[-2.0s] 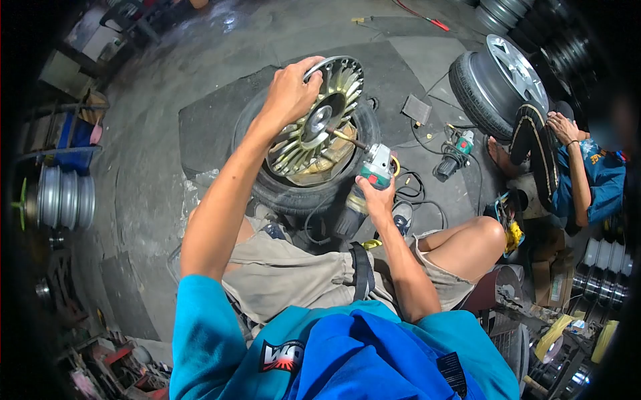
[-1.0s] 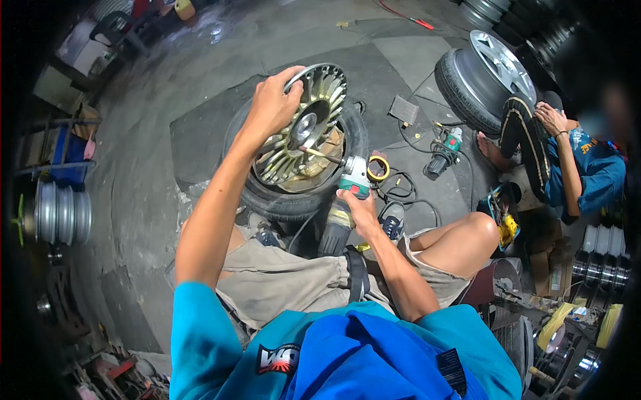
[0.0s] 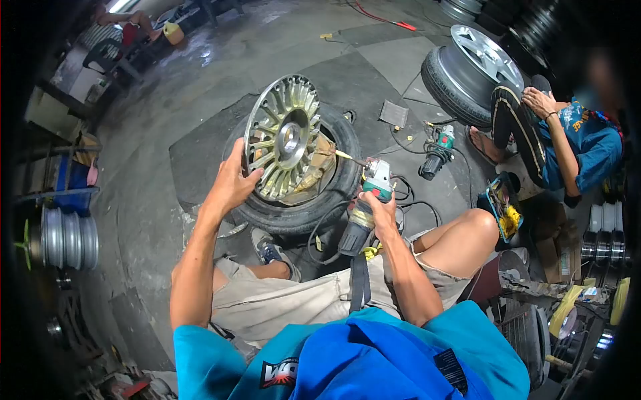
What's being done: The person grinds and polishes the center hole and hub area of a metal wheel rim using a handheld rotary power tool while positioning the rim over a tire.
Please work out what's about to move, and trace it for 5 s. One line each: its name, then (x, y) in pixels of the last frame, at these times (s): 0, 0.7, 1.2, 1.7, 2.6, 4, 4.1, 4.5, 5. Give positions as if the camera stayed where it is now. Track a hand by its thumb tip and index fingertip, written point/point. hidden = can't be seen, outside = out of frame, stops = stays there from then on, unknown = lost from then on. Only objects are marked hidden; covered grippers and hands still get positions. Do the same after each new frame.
green and silver angle grinder with long bit: (370, 201) (350, 190) (348, 184) (347, 191) (351, 186) (342, 204) (346, 198) (343, 201) (340, 209)
left hand: (261, 168)/(253, 139) (245, 114)/(258, 83) (252, 107)/(260, 83) (257, 108)/(269, 83) (267, 109)/(279, 83) (266, 115)/(279, 86) (266, 115)/(279, 87) (264, 115)/(277, 87) (257, 124)/(267, 94)
right hand: (359, 195)/(370, 187) (339, 182)/(360, 168) (336, 178)/(361, 162) (337, 182)/(361, 167) (340, 177)/(364, 165) (336, 194)/(347, 187) (338, 190)/(353, 182) (335, 195)/(347, 186) (329, 202)/(333, 198)

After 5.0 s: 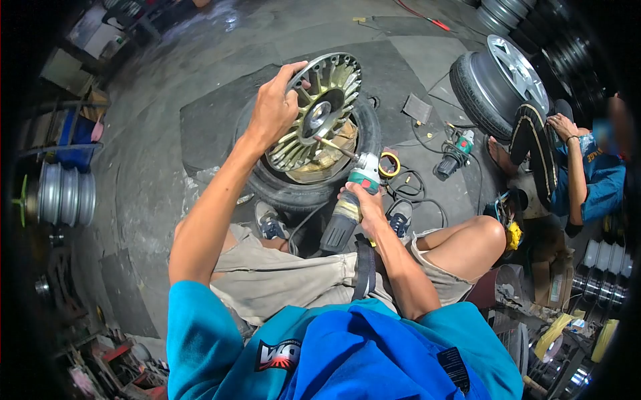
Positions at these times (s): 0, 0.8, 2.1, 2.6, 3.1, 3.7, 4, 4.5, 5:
gold multi-spoke metal wheel rim: (316, 114) (318, 114) (319, 112) (319, 112) (307, 109) (309, 111) (309, 119) (303, 122) (313, 112)
green and silver angle grinder with long bit: (356, 195) (370, 176) (364, 185) (369, 177) (367, 189) (384, 193) (382, 189) (382, 194) (376, 169)
left hand: (288, 93)/(305, 64) (294, 89)/(313, 60) (298, 84)/(317, 58) (300, 85)/(319, 58) (284, 79)/(294, 52) (283, 132)/(285, 98) (287, 143)/(281, 99) (297, 89)/(293, 67) (307, 74)/(316, 56)
right hand: (346, 186)/(350, 183) (365, 167)/(374, 161) (353, 175)/(374, 167) (362, 166)/(381, 160) (359, 179)/(373, 168) (385, 174)/(394, 172) (382, 173)/(393, 172) (377, 183)/(393, 177) (366, 161)/(391, 151)

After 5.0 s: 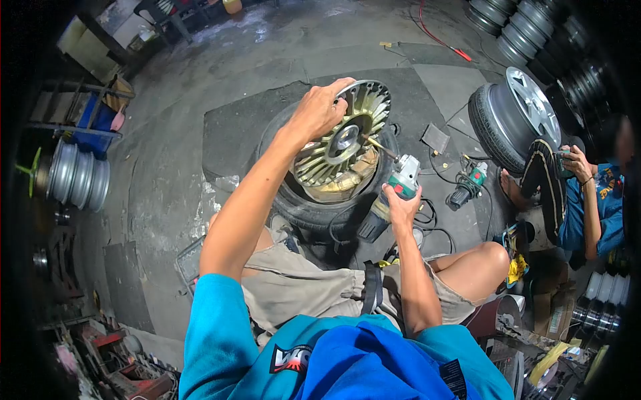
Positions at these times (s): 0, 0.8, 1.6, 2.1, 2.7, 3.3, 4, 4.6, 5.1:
green and silver angle grinder with long bit: (394, 195) (390, 201) (379, 210) (375, 214) (372, 217) (377, 215) (386, 205) (395, 196) (394, 201)
right hand: (386, 187)/(410, 179) (382, 191)/(408, 180) (370, 201)/(391, 195) (368, 205)/(385, 197) (366, 208)/(376, 203) (370, 206)/(378, 201) (378, 198)/(391, 193) (387, 186)/(405, 182) (388, 189)/(405, 184)

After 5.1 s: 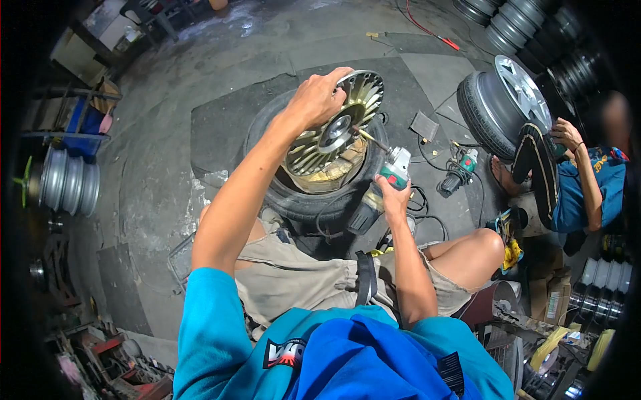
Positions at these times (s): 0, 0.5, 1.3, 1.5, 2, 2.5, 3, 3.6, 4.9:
gold multi-spoke metal wheel rim: (335, 125) (336, 126) (338, 127) (337, 127) (320, 136) (325, 128) (326, 126) (330, 128) (325, 126)
green and silver angle grinder with long bit: (385, 188) (387, 187) (367, 205) (376, 210) (390, 203) (373, 192) (366, 200) (359, 210) (361, 208)
left hand: (339, 89)/(348, 72) (341, 91)/(349, 71) (346, 94)/(353, 75) (333, 109)/(335, 79) (296, 121)/(304, 92) (335, 80)/(334, 65) (337, 79)/(335, 68) (346, 79)/(345, 69) (333, 78)/(334, 68)
right hand: (378, 176)/(395, 171) (381, 176)/(392, 173) (361, 194)/(377, 187) (371, 202)/(370, 198) (387, 195)/(392, 190) (365, 182)/(391, 173) (356, 191)/(377, 185) (351, 199)/(369, 192) (355, 200)/(366, 192)

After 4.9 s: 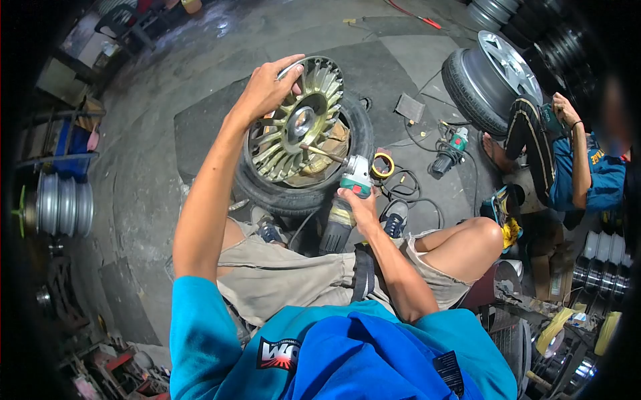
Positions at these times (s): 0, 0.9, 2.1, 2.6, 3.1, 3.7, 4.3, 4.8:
green and silver angle grinder with long bit: (349, 199) (347, 202) (353, 196) (352, 197) (361, 191) (362, 187) stops
left hand: (301, 69)/(303, 58) (293, 72)/(296, 60) (316, 74)/(320, 59) (317, 76)/(321, 59) (317, 74)/(321, 58) (317, 75)/(322, 59) stops
right hand: (341, 191)/(352, 181) (341, 190)/(337, 192) (344, 187)/(363, 177) (342, 189)/(357, 178) (353, 180)/(367, 170) (353, 178)/(363, 169) (351, 179)/(374, 167) (350, 178)/(376, 165)

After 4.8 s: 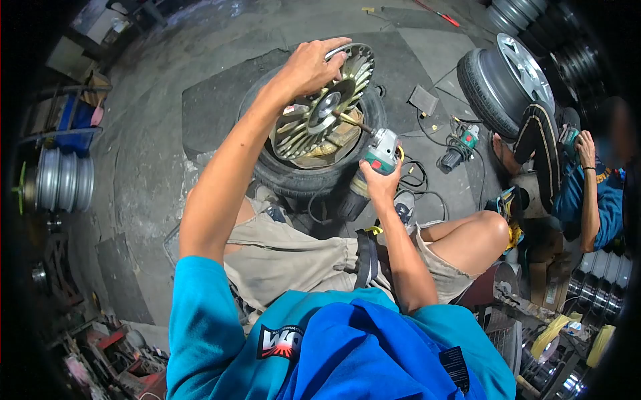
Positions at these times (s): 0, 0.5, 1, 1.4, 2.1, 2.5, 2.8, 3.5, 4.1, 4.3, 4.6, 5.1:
gold multi-spoke metal wheel rim: (324, 104) (326, 104) (326, 104) (326, 103) (336, 96) (319, 105) (329, 96) (331, 99) stops
green and silver angle grinder with long bit: (372, 171) (376, 168) (370, 175) (364, 184) (390, 163) (382, 179) (376, 169) (359, 184) (364, 184) (364, 184) (364, 183) (357, 186)
left hand: (347, 55)/(351, 40) (349, 56)/(353, 41) (349, 56)/(353, 41) (345, 59)/(348, 42) (311, 101)/(306, 77) (305, 65)/(300, 48) (331, 54)/(324, 46) (335, 58)/(331, 55) stops
right hand: (363, 162)/(388, 152) (366, 159)/(391, 151) (360, 167)/(385, 157) (355, 173)/(367, 166) (387, 151)/(401, 148) (378, 167)/(386, 161) (368, 159)/(388, 151) (353, 172)/(369, 166) (355, 173)/(373, 165) (354, 174)/(375, 163) (356, 173)/(376, 164) (351, 176)/(360, 169)

